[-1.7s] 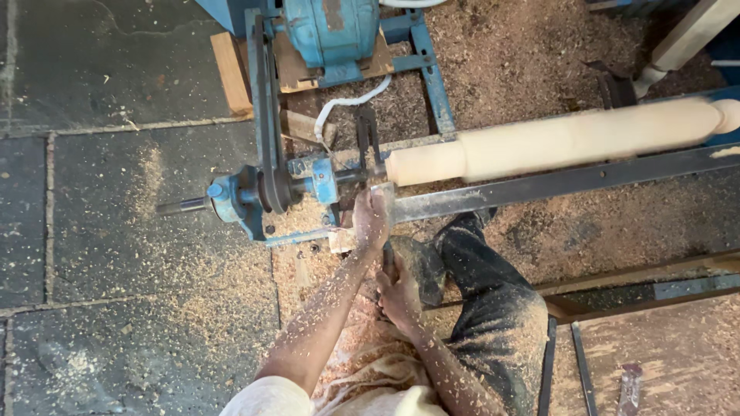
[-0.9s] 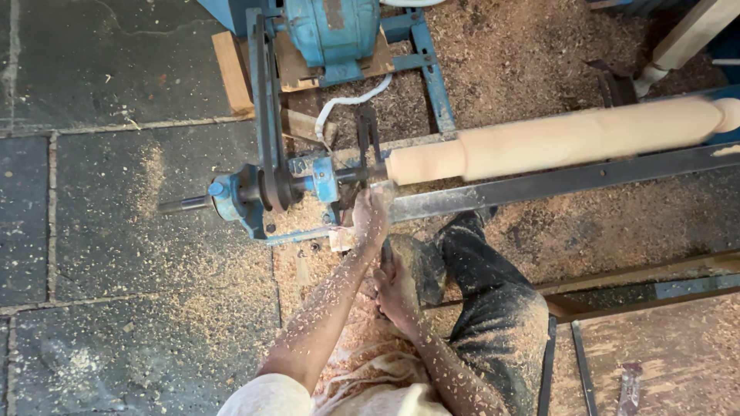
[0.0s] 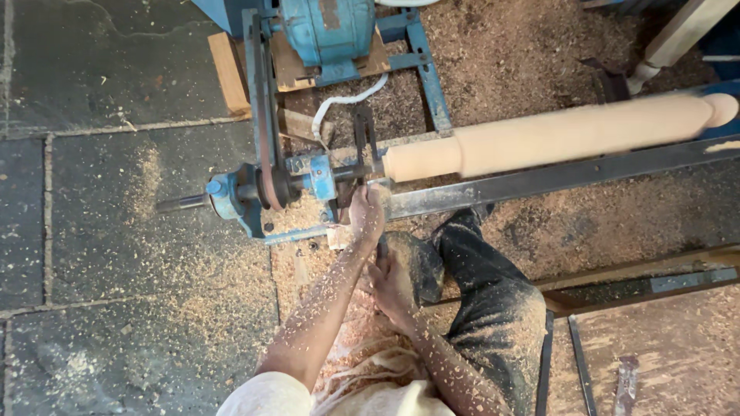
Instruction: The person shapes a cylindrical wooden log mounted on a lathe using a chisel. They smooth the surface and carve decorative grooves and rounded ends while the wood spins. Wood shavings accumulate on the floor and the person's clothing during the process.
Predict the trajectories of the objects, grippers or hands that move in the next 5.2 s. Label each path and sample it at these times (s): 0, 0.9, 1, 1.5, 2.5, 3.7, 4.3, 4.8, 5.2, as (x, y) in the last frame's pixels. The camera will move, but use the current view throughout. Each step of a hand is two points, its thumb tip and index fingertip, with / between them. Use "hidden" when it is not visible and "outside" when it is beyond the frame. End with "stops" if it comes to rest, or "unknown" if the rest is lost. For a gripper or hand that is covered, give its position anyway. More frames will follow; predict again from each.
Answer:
wide flat chisel: (383, 236) (382, 235) (382, 235) (384, 235) (383, 234) (388, 237) (411, 252) (394, 236) (392, 235)
left hand: (373, 187)/(373, 190) (373, 186)/(374, 191) (373, 186)/(374, 189) (373, 186)/(375, 192) (373, 187)/(373, 190) (369, 192)/(369, 191) (375, 219)/(363, 200) (383, 200)/(378, 203) (382, 195)/(378, 197)
right hand: (372, 266)/(381, 265) (370, 267)/(378, 261) (370, 267)/(378, 261) (371, 268)/(378, 260) (372, 269)/(380, 254) (388, 273)/(394, 268) (416, 297)/(424, 273) (392, 277)/(406, 252) (390, 280)/(405, 258)

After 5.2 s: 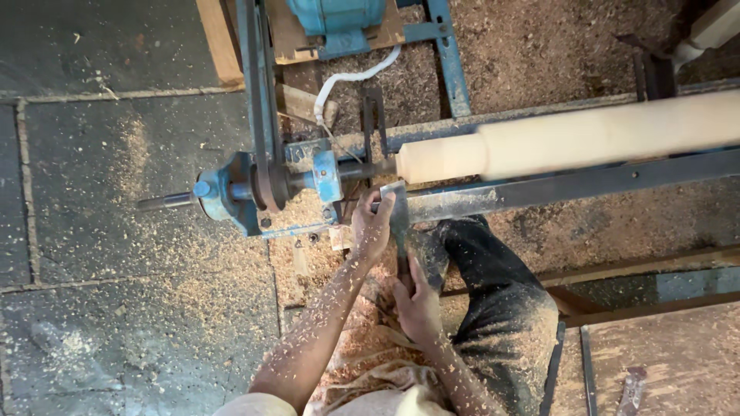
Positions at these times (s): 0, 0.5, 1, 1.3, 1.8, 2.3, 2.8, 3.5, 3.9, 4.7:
wide flat chisel: (401, 237) (399, 237) (399, 235) (398, 238) (397, 240) (389, 240) (393, 246) (568, 322) (653, 413) (666, 407)
long dark pointed chisel: (555, 370) (555, 370) (555, 370) (555, 370) (555, 370) (555, 370) (555, 370) (555, 370) (555, 370) (467, 275)
left hand: (391, 195)/(387, 195) (390, 192)/(386, 194) (389, 190)/(379, 187) (390, 192)/(385, 190) (389, 188)/(385, 187) (384, 183)/(385, 186) (388, 182)/(390, 185) (384, 244)/(371, 211) (447, 273)/(439, 237) (395, 249)/(415, 231)
right hand: (398, 285)/(413, 260) (392, 280)/(410, 251) (392, 280)/(409, 250) (391, 281)/(408, 250) (389, 278)/(404, 247) (381, 272)/(396, 243) (380, 269)/(389, 241) (534, 345)/(552, 333) (598, 407)/(604, 414) (474, 333)/(474, 325)

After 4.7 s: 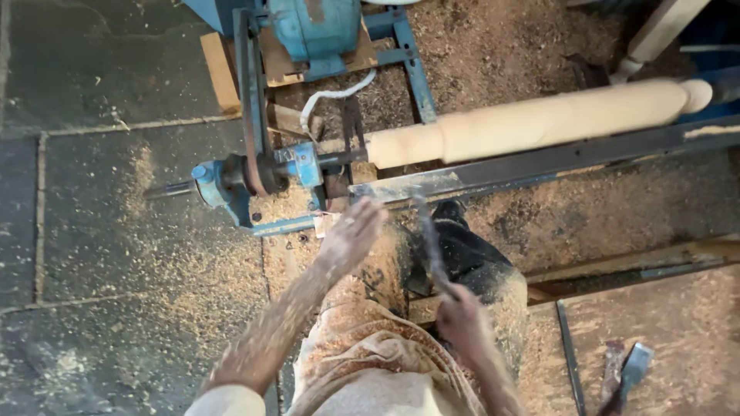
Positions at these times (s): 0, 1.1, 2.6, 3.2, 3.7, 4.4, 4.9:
long dark pointed chisel: (434, 254) (394, 240) (398, 239) (389, 241) (396, 238) (399, 234) (399, 231)
left hand: (368, 232)/(384, 214) (387, 202)/(394, 191) (377, 207)/(388, 187) (382, 207)/(392, 193) (373, 209)/(385, 190) (377, 204)/(385, 186) (377, 205)/(384, 184)
right hand: (441, 306)/(441, 299) (397, 274)/(403, 250) (404, 269)/(407, 245) (387, 276)/(396, 254) (401, 271)/(405, 247) (407, 262)/(409, 240) (407, 260)/(407, 238)

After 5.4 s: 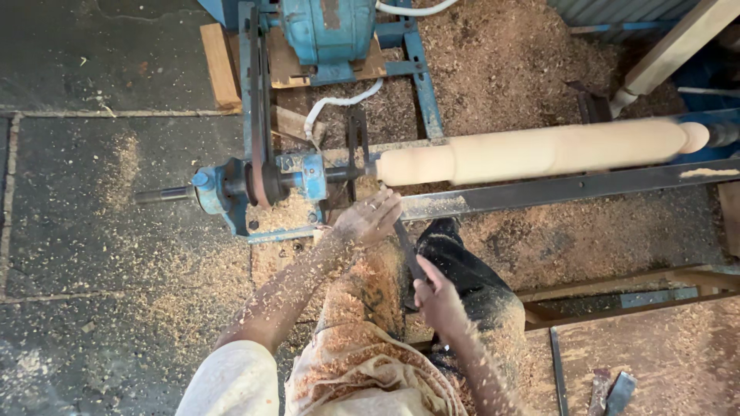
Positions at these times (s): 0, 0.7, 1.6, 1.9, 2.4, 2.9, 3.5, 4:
long dark pointed chisel: (408, 250) (408, 254) (443, 278) (454, 242) (416, 267) (423, 262) (422, 262) (409, 264)
left hand: (390, 220)/(399, 205) (390, 224)/(402, 208) (439, 270)/(430, 255) (457, 272)/(452, 282) (399, 233)/(418, 218) (403, 229)/(419, 213) (402, 230)/(415, 213) (410, 228)/(415, 211)
right hand: (414, 285)/(417, 259) (413, 288)/(416, 262) (464, 289)/(457, 260) (444, 301)/(442, 287) (422, 302)/(419, 283) (428, 298)/(429, 273) (430, 296)/(427, 271) (414, 298)/(413, 274)

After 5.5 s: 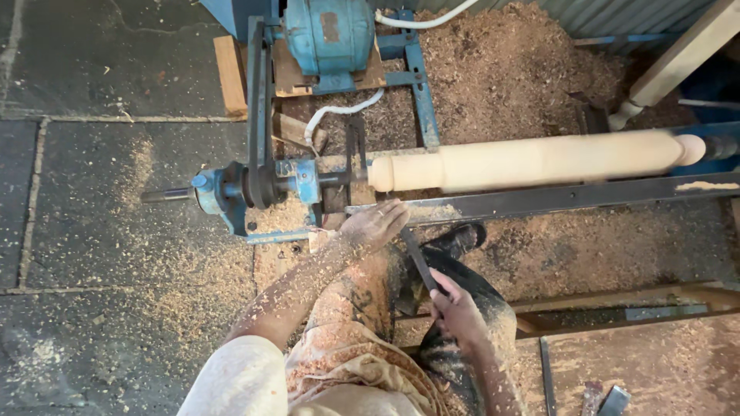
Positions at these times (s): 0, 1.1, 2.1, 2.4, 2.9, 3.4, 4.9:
long dark pointed chisel: (419, 260) (424, 259) (412, 259) (424, 256) (409, 261) (412, 253) (434, 254)
left hand: (393, 230)/(404, 211) (398, 225)/(411, 206) (399, 228)/(413, 209) (399, 226)/(412, 209) (399, 225)/(411, 209) (402, 223)/(414, 205) (417, 221)/(434, 208)
right hand: (431, 294)/(427, 271) (436, 290)/(433, 268) (418, 295)/(421, 270) (434, 291)/(433, 266) (411, 293)/(414, 271) (412, 291)/(417, 267) (445, 288)/(441, 269)

